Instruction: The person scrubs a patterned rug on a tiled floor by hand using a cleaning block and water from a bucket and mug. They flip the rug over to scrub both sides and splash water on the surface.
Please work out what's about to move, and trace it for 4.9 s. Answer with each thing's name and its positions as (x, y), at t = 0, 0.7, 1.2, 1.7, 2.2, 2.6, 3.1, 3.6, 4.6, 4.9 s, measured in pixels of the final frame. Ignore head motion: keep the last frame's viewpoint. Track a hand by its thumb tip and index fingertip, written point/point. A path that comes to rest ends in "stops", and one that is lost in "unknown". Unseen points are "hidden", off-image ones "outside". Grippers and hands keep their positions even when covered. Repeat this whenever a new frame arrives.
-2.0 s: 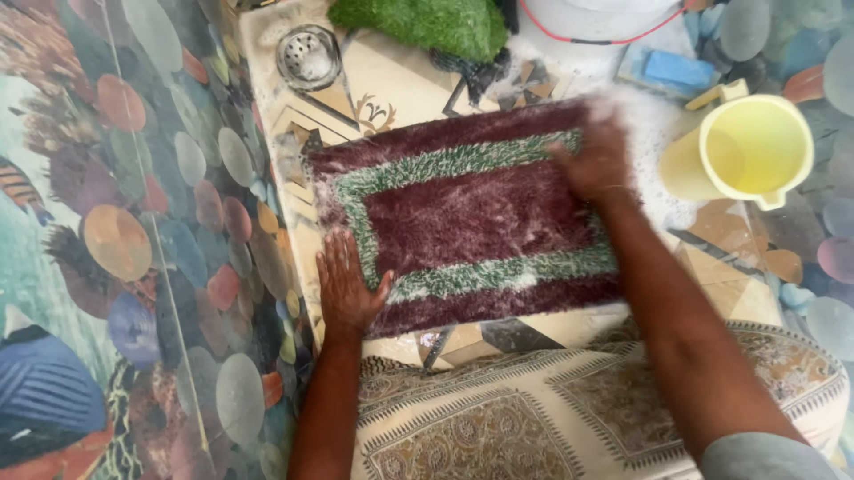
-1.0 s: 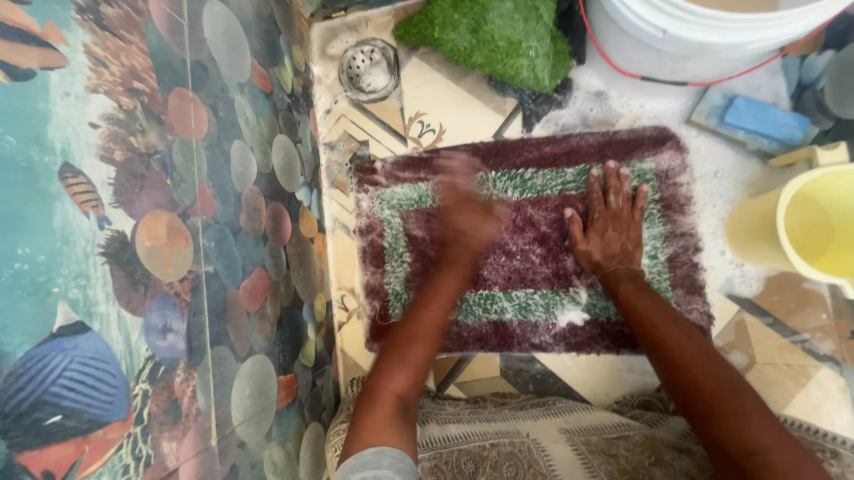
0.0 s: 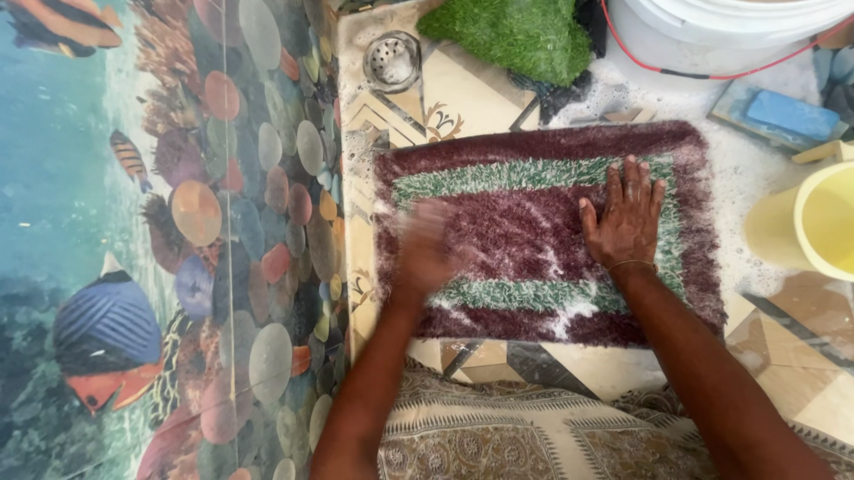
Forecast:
green artificial grass mat: (514, 35) (514, 35) (514, 35) (514, 35) (514, 35) (514, 35) (514, 35) (514, 35) (555, 26) (538, 49)
left hand: (473, 251)/(437, 210) (467, 275)/(432, 227) (441, 239)/(402, 218) (443, 238)/(404, 217) (446, 245)/(406, 223) (448, 251)/(408, 227) (429, 258)/(378, 226) (428, 262)/(383, 228) (438, 250)/(392, 223) (423, 255)/(377, 222)
right hand: (584, 199)/(615, 164) (584, 196)/(617, 160) (540, 231)/(553, 200) (611, 208)/(667, 201) (434, 234)/(434, 179) (602, 154)/(686, 138) (397, 267)/(378, 225) (389, 204)/(370, 158) (467, 40)/(491, 16) (402, 240)/(374, 201)

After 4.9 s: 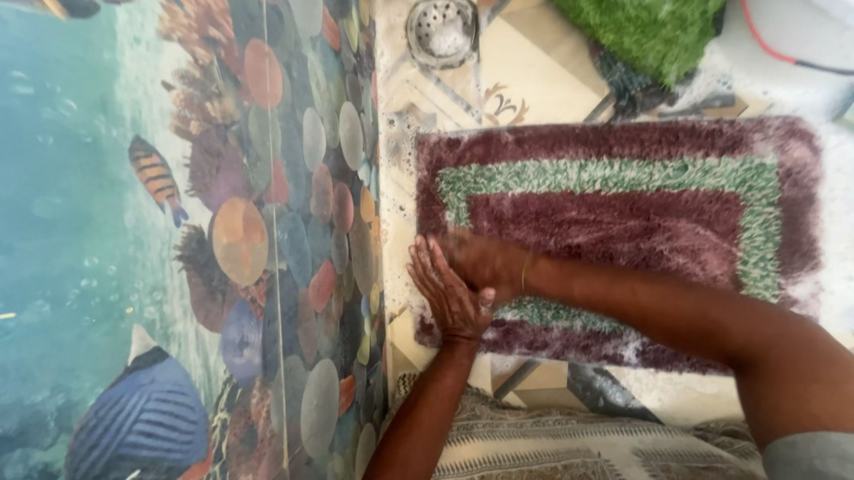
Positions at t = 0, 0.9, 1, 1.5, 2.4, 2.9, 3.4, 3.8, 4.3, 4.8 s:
left hand: (492, 288)/(432, 241) (497, 269)/(442, 233) (497, 271)/(442, 234) (498, 267)/(447, 233) (497, 260)/(441, 230) (500, 255)/(444, 227) (498, 259)/(442, 232) (493, 260)/(439, 233) (478, 263)/(418, 231) (475, 273)/(419, 232)
right hand: (463, 265)/(431, 217) (609, 191)/(647, 133) (664, 179)/(725, 129) (602, 298)/(641, 266) (703, 293)/(776, 292) (670, 285)/(732, 281) (565, 204)/(619, 154) (682, 212)/(770, 190) (440, 158)/(478, 97) (513, 267)/(540, 250)

